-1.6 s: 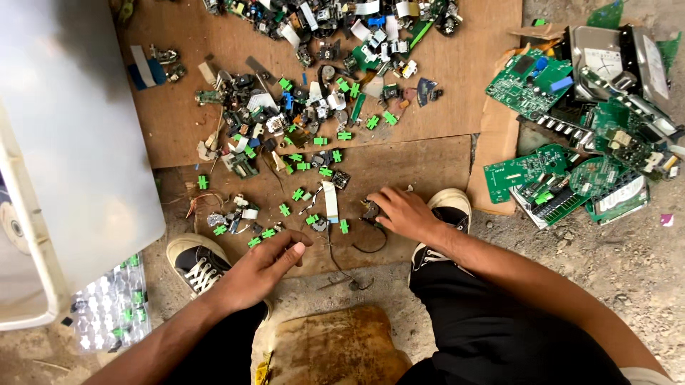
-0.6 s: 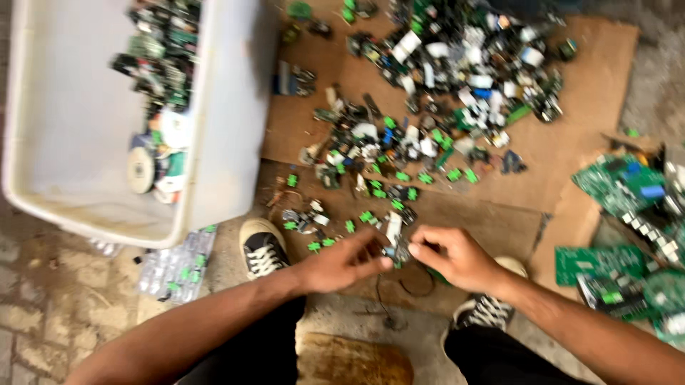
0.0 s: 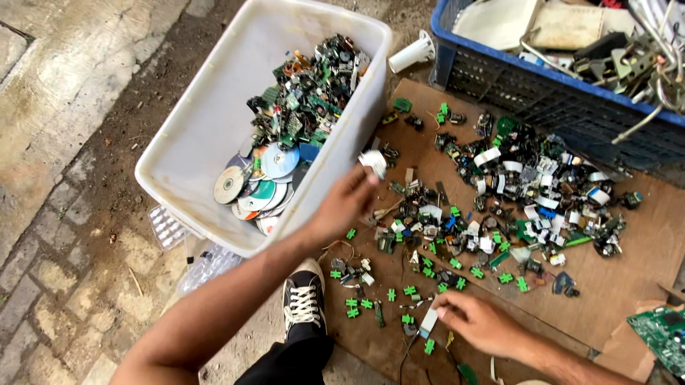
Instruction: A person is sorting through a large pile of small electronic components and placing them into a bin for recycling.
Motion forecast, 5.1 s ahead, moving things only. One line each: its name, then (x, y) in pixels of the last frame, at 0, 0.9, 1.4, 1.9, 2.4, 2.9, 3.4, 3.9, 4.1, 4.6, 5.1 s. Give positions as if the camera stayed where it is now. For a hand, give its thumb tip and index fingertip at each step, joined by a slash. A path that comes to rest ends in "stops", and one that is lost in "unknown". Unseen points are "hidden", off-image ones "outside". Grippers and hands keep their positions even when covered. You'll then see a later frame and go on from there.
black optical pickup assembly: hidden hidden hidden hidden (471, 253) (448, 284) (417, 305) (419, 302) (424, 300) (403, 329) (403, 329)
tiny circuit board with ribbon cable: hidden hidden hidden hidden hidden (444, 275) (421, 287) (420, 282) (413, 260) (346, 112) (341, 52)
left hand: (375, 179)/(375, 195) (381, 237)/(385, 239) (406, 317)/(402, 317) (407, 321)/(403, 322) (403, 319)/(401, 321) (414, 306)/(409, 289) (414, 297)/(410, 301) (412, 291)/(408, 293) (402, 262)/(400, 269) (336, 120)/(341, 135) (343, 75)/(352, 80)
right hand: (440, 316)/(432, 312) (452, 339)/(448, 338) (467, 276)/(471, 272) (472, 257)/(478, 237) (469, 256)/(476, 254) (463, 276)/(454, 289) (426, 303)/(429, 321) (428, 297)/(438, 315) (430, 300)/(437, 313) (429, 378)/(407, 340) (434, 367)/(424, 351)

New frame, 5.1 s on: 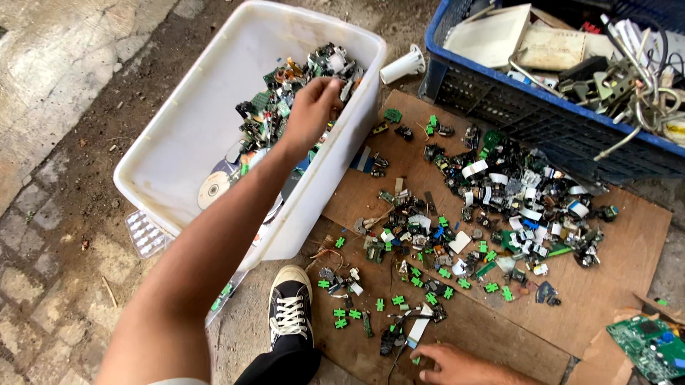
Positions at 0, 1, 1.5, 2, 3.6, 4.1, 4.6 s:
small green circuit board: (375, 249) (375, 249) (382, 248) (382, 278) outside outside outside
left hand: (337, 85)/(345, 90) (360, 302)/(361, 306) (358, 312)/(357, 311) (381, 299)/(373, 297) unknown
right hand: (421, 377)/(411, 360) (398, 280)/(391, 270) (386, 260)/(384, 255) (392, 284)/(394, 285) outside outside outside

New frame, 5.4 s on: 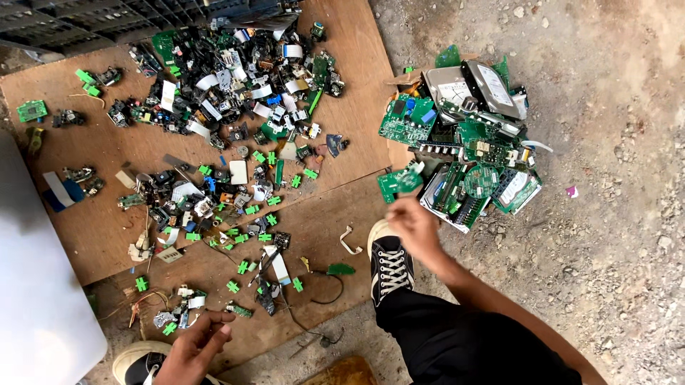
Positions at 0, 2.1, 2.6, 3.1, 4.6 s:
large flat green circuit board: (400, 183) (487, 124) (481, 125) (485, 130) (485, 130)
right hand: (393, 216)/(392, 210) (489, 123)/(496, 104) (490, 117)/(495, 107) (394, 167)/(396, 152) (355, 204)/(358, 187)

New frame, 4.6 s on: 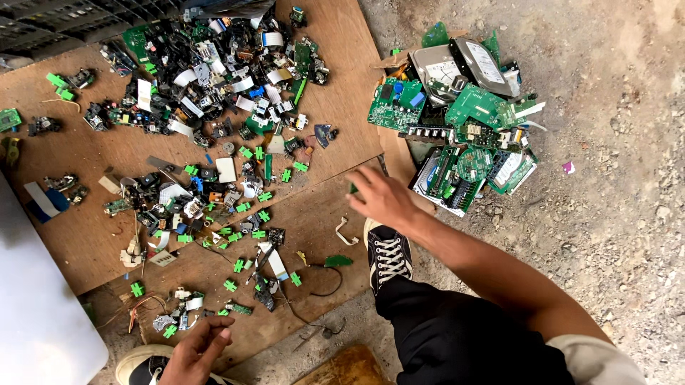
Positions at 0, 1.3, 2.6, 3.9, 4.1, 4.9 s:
small dark electronic component: (292, 144) (292, 144) (66, 235) hidden hidden hidden
left hand: (224, 333)/(232, 323) (229, 330)/(237, 325) outside (199, 333)/(203, 320) (204, 332)/(205, 326) (202, 337)/(208, 327)
right hand: (349, 195)/(351, 176) (316, 160)/(304, 146) (281, 222)/(273, 207) (317, 155)/(314, 136) (295, 175)/(284, 158) (184, 213)/(176, 196)

